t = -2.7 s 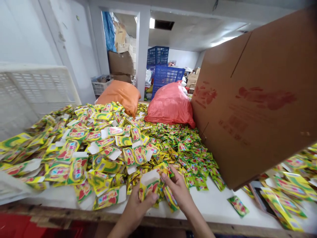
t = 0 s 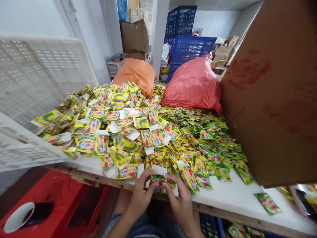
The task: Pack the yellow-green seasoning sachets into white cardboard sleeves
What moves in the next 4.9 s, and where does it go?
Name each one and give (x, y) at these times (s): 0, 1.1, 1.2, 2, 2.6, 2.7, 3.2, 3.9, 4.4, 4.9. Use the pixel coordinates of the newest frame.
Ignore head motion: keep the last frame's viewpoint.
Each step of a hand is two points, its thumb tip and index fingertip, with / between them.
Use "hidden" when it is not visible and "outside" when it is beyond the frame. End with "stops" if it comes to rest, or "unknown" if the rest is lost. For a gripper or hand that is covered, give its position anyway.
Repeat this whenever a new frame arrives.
yellow-green cardboard sleeve: (158, 182) (159, 184) (160, 185) (159, 185) (162, 184) (161, 186) (175, 190) hidden hidden hidden
yellow-green cardboard sleeve: (188, 177) (188, 177) (188, 177) (188, 177) (188, 177) (188, 177) (188, 177) (163, 175) (157, 175) (157, 177)
left hand: (156, 181)/(154, 171) (158, 175)/(160, 175) (159, 175)/(161, 175) (157, 185)/(157, 184) (156, 187)/(154, 173) (158, 190)/(159, 182) (170, 194)/(166, 178) (172, 176)/(171, 170) (168, 175)/(162, 164) (168, 176)/(165, 171)
right hand: (166, 184)/(166, 178) (166, 179)/(163, 177) (167, 179)/(163, 178) (165, 190)/(163, 189) (166, 192)/(164, 184) (166, 193)/(164, 185) (182, 199)/(180, 192) (176, 190)/(179, 176) (201, 165)/(198, 162) (202, 174)/(205, 167)

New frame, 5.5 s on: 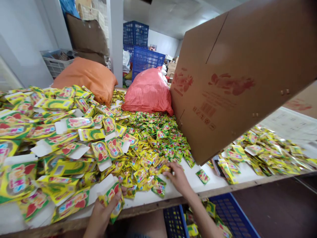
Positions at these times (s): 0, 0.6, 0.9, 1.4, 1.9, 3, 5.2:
yellow-green cardboard sleeve: (111, 197) (114, 196) (129, 194) (128, 197) (124, 198) (124, 195) hidden
bunch of yellow seasoning sachets: (166, 169) (179, 170) (171, 179) (136, 177) (132, 180) hidden hidden
left hand: (121, 191)/(121, 187) (123, 191)/(123, 187) (138, 192)/(137, 193) (141, 196)/(139, 193) (137, 198)/(137, 191) (127, 191)/(115, 181) (79, 206)/(89, 186)
right hand: (167, 170)/(166, 167) (182, 172)/(178, 173) (172, 178)/(171, 177) (138, 174)/(136, 170) (137, 178)/(135, 176) (136, 191)/(136, 184) (175, 197)/(175, 193)

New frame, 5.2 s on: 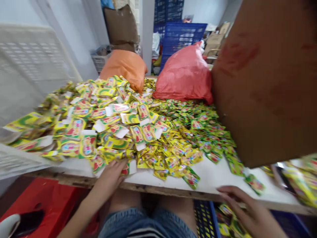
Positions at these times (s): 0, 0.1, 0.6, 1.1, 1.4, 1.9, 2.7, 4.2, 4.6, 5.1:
yellow-green cardboard sleeve: (126, 169) (126, 169) (132, 161) (135, 174) (146, 177) (149, 178) (168, 174) (158, 178) (159, 181) (161, 181)
bunch of yellow seasoning sachets: hidden hidden (184, 165) (200, 163) (196, 179) (202, 182) (171, 167) hidden hidden hidden
left hand: (124, 173)/(130, 161) (127, 173)/(132, 158) (137, 165)/(128, 147) (141, 169)/(137, 163) (153, 174)/(151, 170) (158, 174)/(155, 167) (177, 184)/(177, 171) (155, 178)/(155, 165) (158, 179)/(163, 174) (159, 178)/(164, 176)
right hand: (217, 195)/(215, 191) (211, 188)/(209, 186) (182, 164)/(182, 160) (197, 168)/(198, 168) (201, 182)/(197, 184) (208, 184)/(204, 184) (176, 171)/(170, 171) (166, 177)/(166, 166) (166, 180)/(163, 176) (168, 180)/(163, 177)

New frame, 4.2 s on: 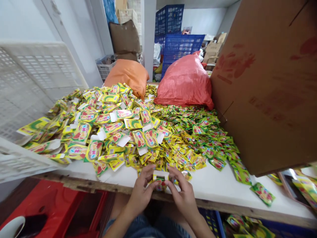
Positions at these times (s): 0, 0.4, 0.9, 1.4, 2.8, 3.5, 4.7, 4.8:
yellow-green cardboard sleeve: (151, 138) (151, 138) (151, 138) (151, 138) (151, 138) (145, 139) (173, 172) (172, 173)
bunch of yellow seasoning sachets: hidden hidden hidden hidden hidden (195, 161) (202, 174) (202, 169)
left hand: (158, 181)/(158, 169) (161, 183)/(165, 178) (161, 182)/(166, 180) (162, 178)/(165, 177) (156, 152)/(154, 141) (153, 146)/(147, 142) (185, 182)/(182, 175) (184, 185)/(180, 179)
right hand: (169, 181)/(168, 170) (168, 183)/(165, 179) (170, 184)/(166, 181) (169, 181)/(167, 180) (228, 207)/(225, 198) (196, 161)/(194, 159) (200, 175)/(201, 168) (200, 172)/(199, 164)

